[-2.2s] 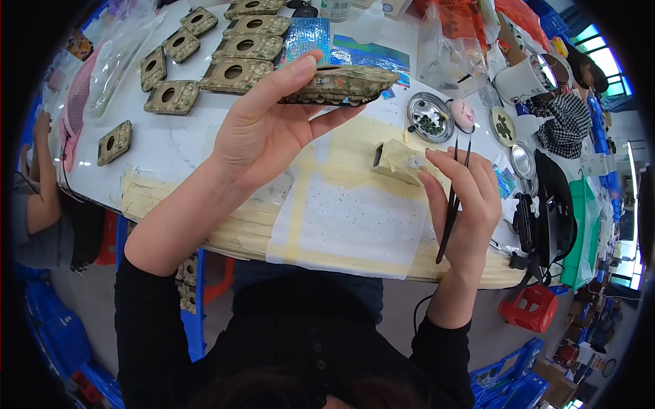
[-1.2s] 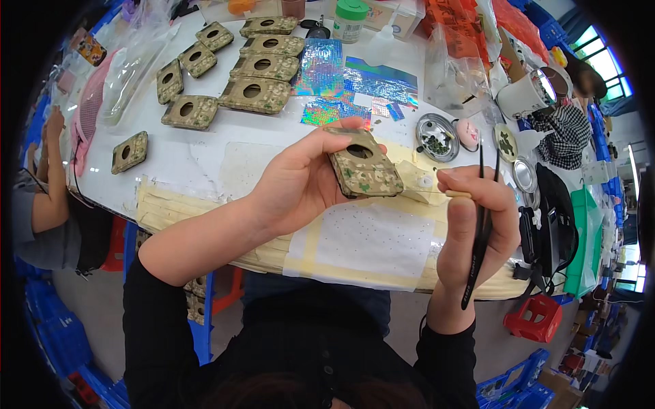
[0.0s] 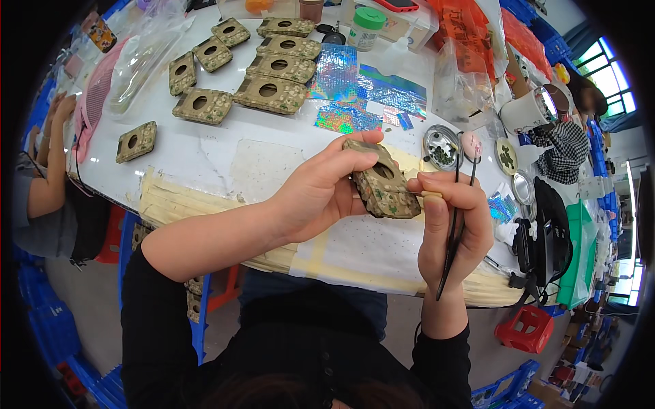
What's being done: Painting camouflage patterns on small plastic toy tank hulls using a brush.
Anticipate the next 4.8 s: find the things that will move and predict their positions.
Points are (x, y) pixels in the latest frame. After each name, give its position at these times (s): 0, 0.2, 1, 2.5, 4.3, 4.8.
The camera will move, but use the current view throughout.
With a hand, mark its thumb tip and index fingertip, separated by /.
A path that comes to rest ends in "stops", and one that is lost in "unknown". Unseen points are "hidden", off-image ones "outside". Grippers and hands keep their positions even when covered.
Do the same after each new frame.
camouflage toy tank hull: (381, 180) (382, 181) (372, 157) stops
black tweezers: (455, 225) (456, 225) (460, 229) (424, 249) stops
right hand: (421, 193)/(431, 186) (425, 195)/(433, 187) (445, 200)/(462, 179) (396, 240)/(399, 236) stops

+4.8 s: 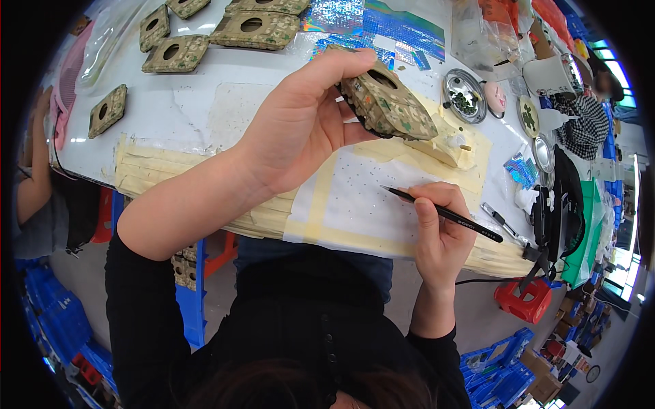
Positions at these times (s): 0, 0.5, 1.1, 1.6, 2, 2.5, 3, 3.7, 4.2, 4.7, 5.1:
camouflage toy tank hull: (386, 98) (384, 96) (386, 112) stops
black tweezers: (444, 213) (463, 218) (517, 185) (496, 173) (494, 170) (493, 173) stops
left hand: (354, 51)/(385, 58) (352, 50)/(386, 57) (361, 68)/(385, 65) stops
right hand: (413, 200)/(415, 196) (443, 204)/(439, 199) (507, 173)/(485, 154) (470, 151)/(456, 136) (467, 151)/(456, 134) (465, 153)/(455, 136) (463, 155)/(455, 138) (463, 156)/(457, 136) (461, 158)/(455, 138) (466, 159)/(456, 139) (467, 160)/(457, 140)

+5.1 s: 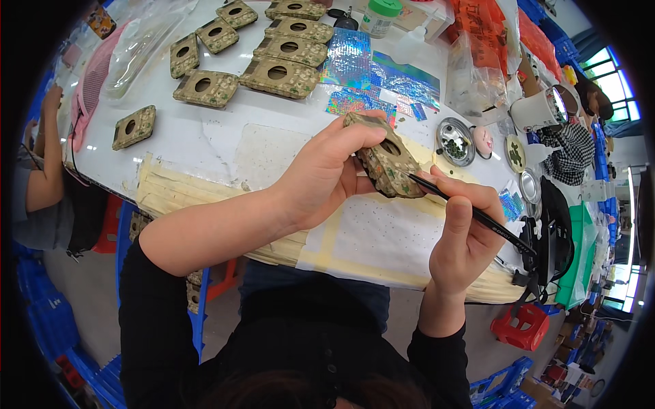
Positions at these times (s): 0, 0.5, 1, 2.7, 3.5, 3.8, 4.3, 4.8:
right hand: (450, 199)/(443, 184) (448, 200)/(441, 184) (449, 198)/(442, 183) (459, 201)/(442, 189) (456, 203)/(448, 187) (476, 211)/(457, 185) (471, 216)/(462, 186) (467, 218)/(458, 185)

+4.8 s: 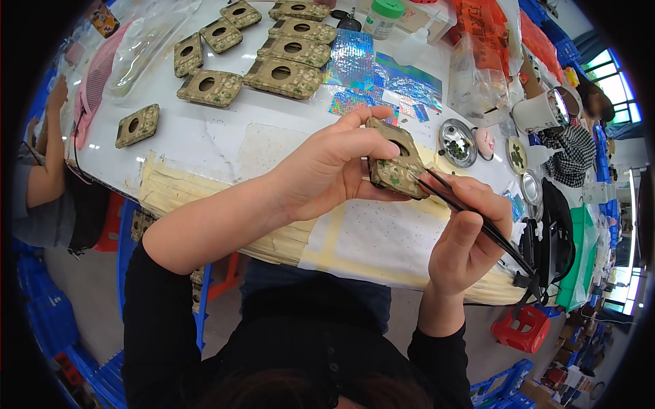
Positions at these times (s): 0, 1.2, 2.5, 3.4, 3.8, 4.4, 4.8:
camouflage toy tank hull: (397, 162) (393, 160) (401, 176) (393, 159) (387, 153) stops
black tweezers: (479, 219) (476, 227) (476, 216) (475, 219) (486, 264) (459, 258) (457, 257)
small needle applicator with yellowish handle: hidden (456, 189) (443, 185) (458, 185) (454, 189) stops
left hand: (390, 144)/(395, 115) (377, 124)/(391, 113) (391, 142)/(407, 129) (379, 126)/(393, 112) (371, 120)/(390, 107) (369, 120)/(387, 110) unknown
right hand: (469, 218)/(461, 185) (463, 196)/(473, 191) (445, 184)/(450, 178) (464, 188)/(475, 185) (492, 269)/(494, 222) (442, 243)/(442, 243) (437, 241)/(439, 241)

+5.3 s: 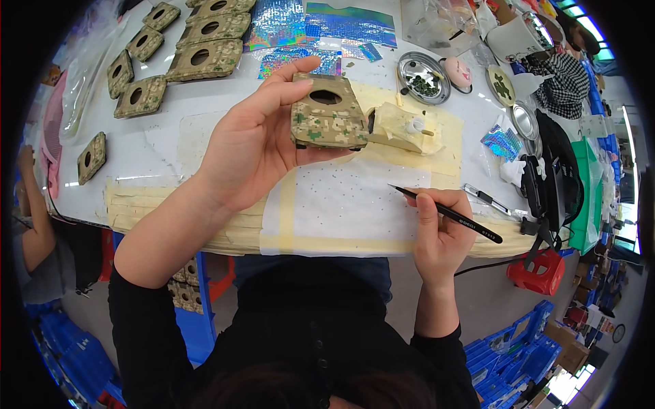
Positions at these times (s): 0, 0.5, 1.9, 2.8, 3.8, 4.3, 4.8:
camouflage toy tank hull: (329, 109) (332, 111) (340, 119) stops
black tweezers: (446, 212) (479, 202) (460, 112) stops
right hand: (419, 196)/(421, 196) (458, 190)/(458, 188) (388, 105)/(392, 103) (387, 107)/(392, 103) stops

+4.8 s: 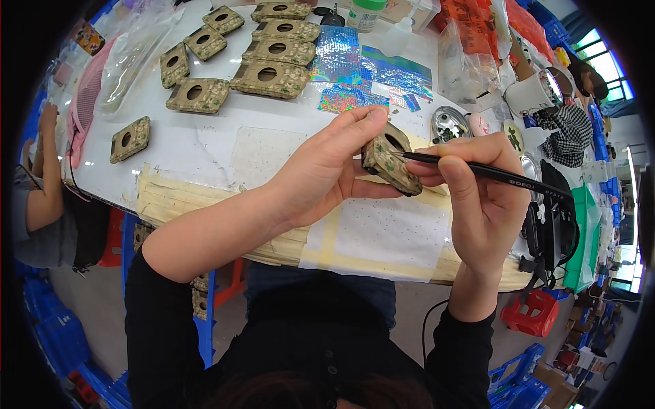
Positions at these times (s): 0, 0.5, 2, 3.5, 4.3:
camouflage toy tank hull: (391, 160) (392, 160) (383, 149) (392, 165) (381, 150)
black tweezers: (485, 172) (486, 173) (473, 212) (476, 213) (470, 206)
left hand: (375, 105)/(396, 114) (375, 105)/(396, 113) (364, 113)/(384, 102) (375, 120)/(397, 117) (361, 111)/(384, 109)
right hand: (438, 161)/(440, 158) (440, 161)/(442, 159) (457, 185)/(467, 176) (451, 176)/(453, 173) (460, 179)/(470, 164)

